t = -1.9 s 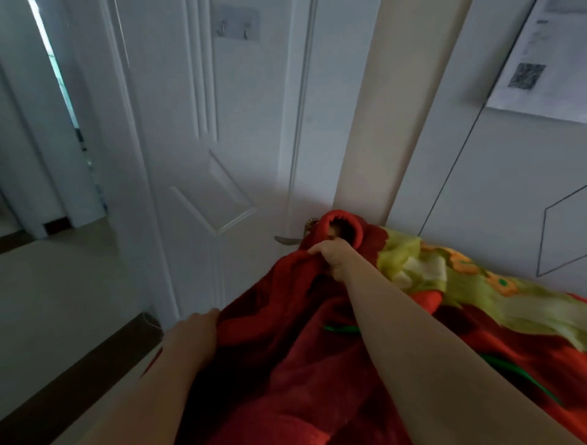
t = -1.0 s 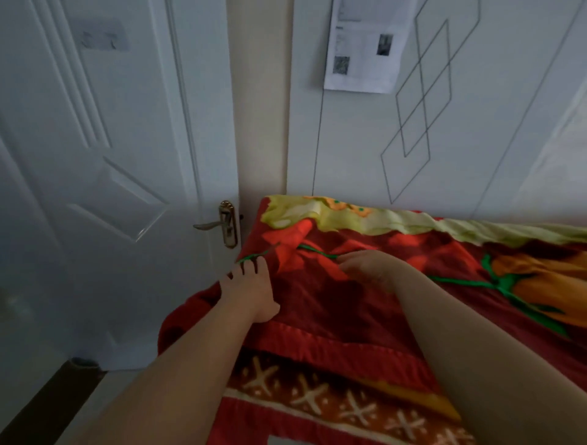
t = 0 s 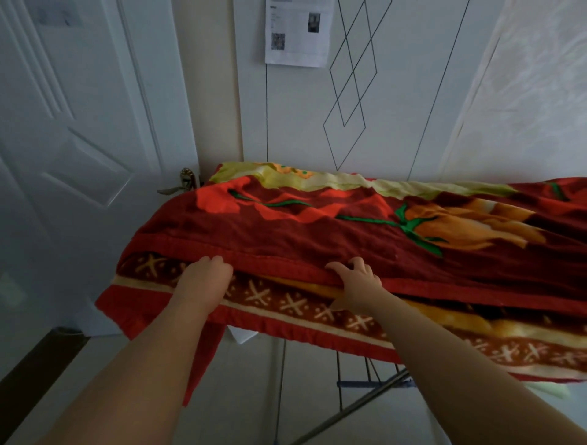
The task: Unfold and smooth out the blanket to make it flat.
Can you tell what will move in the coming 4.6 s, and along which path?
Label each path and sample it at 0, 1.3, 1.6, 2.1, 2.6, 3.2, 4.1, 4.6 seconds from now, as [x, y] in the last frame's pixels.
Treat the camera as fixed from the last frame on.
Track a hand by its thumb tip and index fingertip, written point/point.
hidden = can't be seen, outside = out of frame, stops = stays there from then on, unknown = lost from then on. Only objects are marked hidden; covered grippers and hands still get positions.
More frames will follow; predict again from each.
red and gold floral blanket: [376, 252] [388, 261] [395, 260] [394, 265] [393, 266] [351, 233] [337, 226] [327, 226]
left hand: [220, 272]/[224, 271] [263, 311]/[265, 300] [276, 305]/[272, 286] [274, 278]/[245, 281] [235, 227]/[207, 233] [246, 155]/[229, 154] [275, 171]/[263, 175] [237, 206]/[219, 177]
right hand: [327, 306]/[326, 263] [356, 302]/[348, 274] [401, 301]/[388, 285] [385, 326]/[386, 298] [403, 251]/[404, 246] [384, 165]/[382, 163] [355, 201]/[360, 199] [285, 213]/[294, 174]

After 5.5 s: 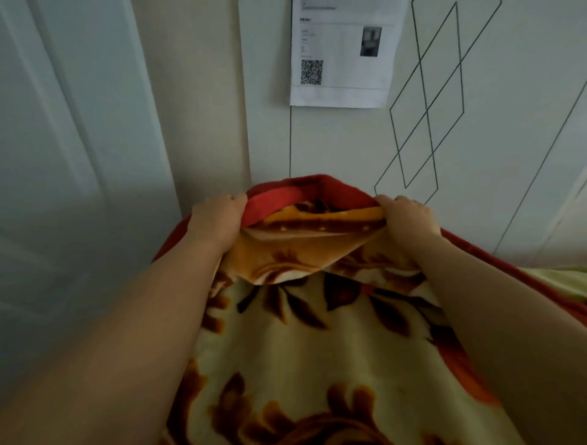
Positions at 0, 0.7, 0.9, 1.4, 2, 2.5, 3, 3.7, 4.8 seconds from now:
red and gold floral blanket: [358, 321] [356, 324] [356, 331] [393, 380] outside outside outside outside outside
left hand: [239, 209]/[241, 200] [258, 256]/[247, 222] [256, 258]/[240, 217] [246, 307]/[224, 260] outside outside outside outside outside
right hand: [383, 213]/[374, 200] [359, 271]/[364, 240] [352, 279]/[366, 234] [354, 317]/[363, 267] outside outside outside outside outside

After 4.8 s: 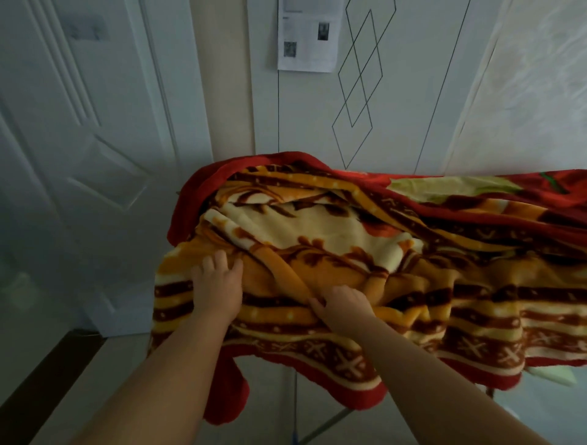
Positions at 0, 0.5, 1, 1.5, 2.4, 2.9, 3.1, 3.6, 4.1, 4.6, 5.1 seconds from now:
red and gold floral blanket: [385, 266] [371, 255] [375, 263] [396, 270] [421, 249] [483, 265] [498, 270] [511, 282] [518, 279] [502, 259] [519, 227]
left hand: [234, 280]/[238, 256] [224, 260]/[234, 258] [228, 287]/[237, 288] [277, 282]/[282, 271] [480, 298]/[467, 268] [484, 282]/[484, 280] [487, 293]/[485, 283] [499, 331]/[491, 314] [506, 276]/[500, 267] [486, 253]/[502, 219] [499, 172]/[500, 168]
right hand: [310, 296]/[321, 307] [332, 275]/[327, 264] [337, 281]/[330, 277] [389, 290]/[376, 279] outside/[571, 273] outside outside outside outside outside outside

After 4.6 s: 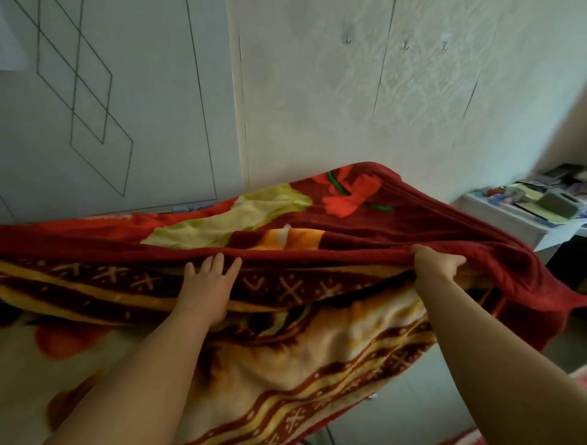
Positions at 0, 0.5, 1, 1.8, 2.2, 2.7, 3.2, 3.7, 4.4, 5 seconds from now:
red and gold floral blanket: [238, 303] [262, 253] [270, 238] [294, 249] [302, 248] [311, 224] [299, 217] [292, 224] [279, 222] [282, 213]
left hand: [223, 298]/[236, 250] [234, 190]/[241, 183] [217, 187]/[227, 176] [319, 238]/[313, 209] [312, 221]/[315, 223] [299, 168]/[303, 170] [282, 164]/[286, 163] [300, 201]/[288, 166] [252, 176]/[263, 152] [253, 161]/[261, 149]
right hand: [413, 246]/[452, 259] [397, 172]/[432, 151] [356, 168]/[371, 153] [408, 204]/[409, 218] [413, 200]/[448, 223] [403, 153]/[424, 148] [360, 155]/[376, 151] [358, 173]/[358, 185] [362, 157]/[365, 154] [350, 154]/[347, 146]

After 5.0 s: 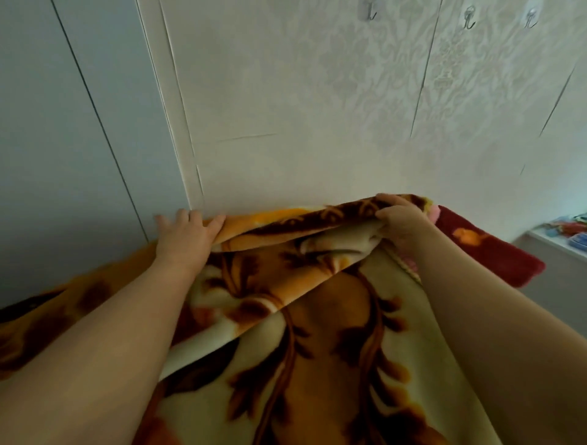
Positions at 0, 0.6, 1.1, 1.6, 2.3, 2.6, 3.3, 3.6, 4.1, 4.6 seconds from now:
red and gold floral blanket: [257, 335] [253, 373] [264, 392] [271, 429] outside outside outside outside outside outside
left hand: [203, 236]/[219, 210] [308, 323]/[274, 318] [284, 342]/[290, 345] [338, 363]/[338, 381] outside outside outside unknown
right hand: [380, 214]/[374, 196] [440, 294]/[450, 288] [524, 330]/[523, 320] outside outside outside outside outside outside outside/[77, 442]

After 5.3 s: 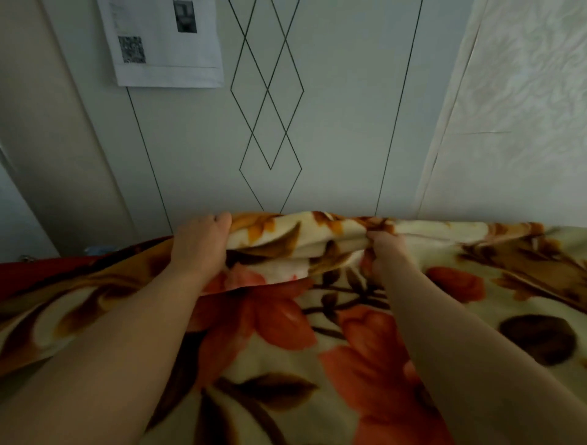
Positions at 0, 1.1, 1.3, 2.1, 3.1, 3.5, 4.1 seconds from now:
red and gold floral blanket: [312, 335] [329, 375] [334, 417] outside outside outside outside
left hand: [216, 238]/[221, 226] [211, 329]/[199, 294] [155, 411]/[140, 364] outside outside outside outside
right hand: [363, 233]/[367, 233] [308, 305]/[313, 295] [287, 341]/[292, 329] outside outside outside outside

